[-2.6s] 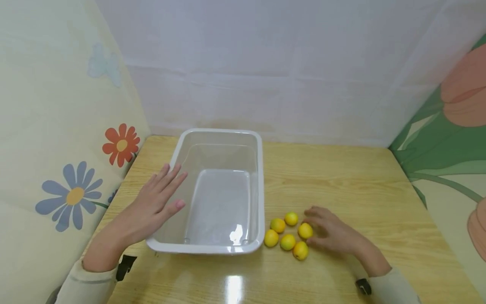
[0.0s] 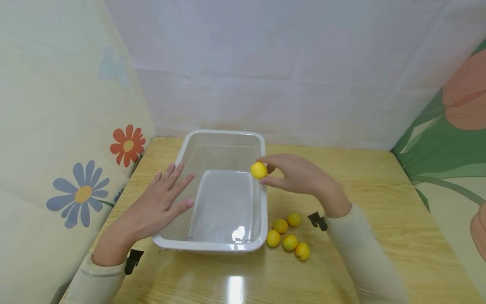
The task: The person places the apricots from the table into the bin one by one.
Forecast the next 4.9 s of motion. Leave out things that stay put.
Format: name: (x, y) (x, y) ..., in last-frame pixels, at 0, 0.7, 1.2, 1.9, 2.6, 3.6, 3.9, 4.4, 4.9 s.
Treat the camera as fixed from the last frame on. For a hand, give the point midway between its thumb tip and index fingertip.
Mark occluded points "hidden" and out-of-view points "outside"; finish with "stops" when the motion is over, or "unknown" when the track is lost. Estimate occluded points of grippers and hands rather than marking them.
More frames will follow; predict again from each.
yellow apricot: (259, 171) (207, 228) stops
right hand: (250, 174) (246, 173) (257, 171) (274, 181) (285, 198) (288, 214) (287, 217) stops

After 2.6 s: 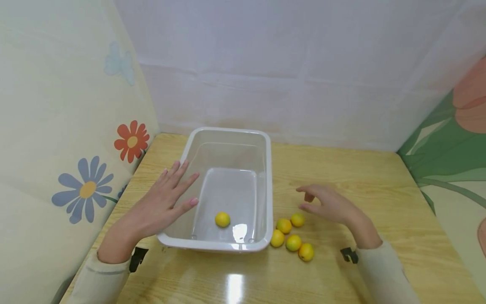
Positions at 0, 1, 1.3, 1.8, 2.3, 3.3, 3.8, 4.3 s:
yellow apricot: (298, 220) (298, 220) (298, 220) (298, 220) (298, 220) (299, 210) (299, 199) (295, 187)
right hand: (290, 198) (292, 214) (291, 217) (291, 218) (290, 219) (292, 210) (292, 199) (287, 188)

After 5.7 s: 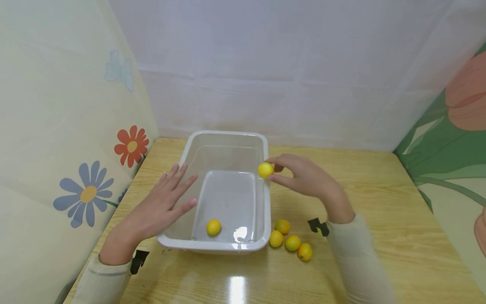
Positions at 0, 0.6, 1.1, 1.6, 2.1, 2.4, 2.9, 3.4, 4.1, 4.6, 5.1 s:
yellow apricot: (266, 170) (256, 170) (240, 178) stops
right hand: (259, 173) (250, 171) (251, 169) (266, 170) (275, 180) (279, 186) (281, 196) (282, 205) (281, 216) (279, 220) (278, 222)

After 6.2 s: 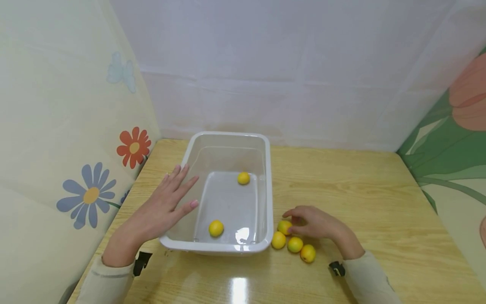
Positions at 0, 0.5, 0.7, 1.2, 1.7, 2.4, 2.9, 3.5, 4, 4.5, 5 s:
yellow apricot: (285, 227) (285, 227) (285, 227) (287, 223) (289, 215) (290, 201) (291, 191) (285, 179) (275, 174) (265, 173) (256, 173)
right hand: (278, 224) (276, 226) (276, 226) (279, 222) (282, 213) (284, 199) (284, 189) (278, 178) (268, 174) (258, 172) (250, 173)

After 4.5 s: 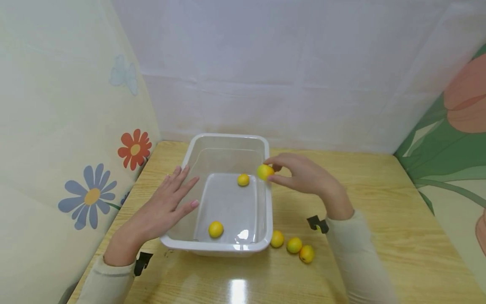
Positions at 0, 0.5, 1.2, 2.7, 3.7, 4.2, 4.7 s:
yellow apricot: (266, 172) (259, 172) (240, 242) stops
right hand: (258, 173) (250, 174) (255, 170) (275, 203) (275, 225) (272, 230) (269, 235)

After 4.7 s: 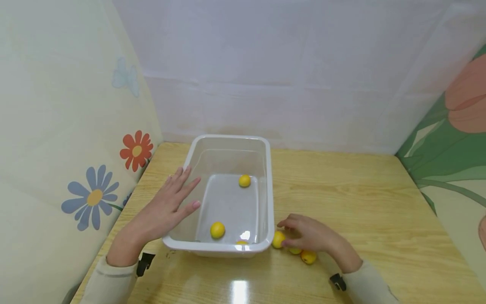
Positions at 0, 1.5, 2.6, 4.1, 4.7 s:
yellow apricot: (279, 240) (280, 236) (289, 211) (283, 178) (271, 176)
right hand: (271, 236) (271, 234) (282, 211) (275, 180) (263, 176)

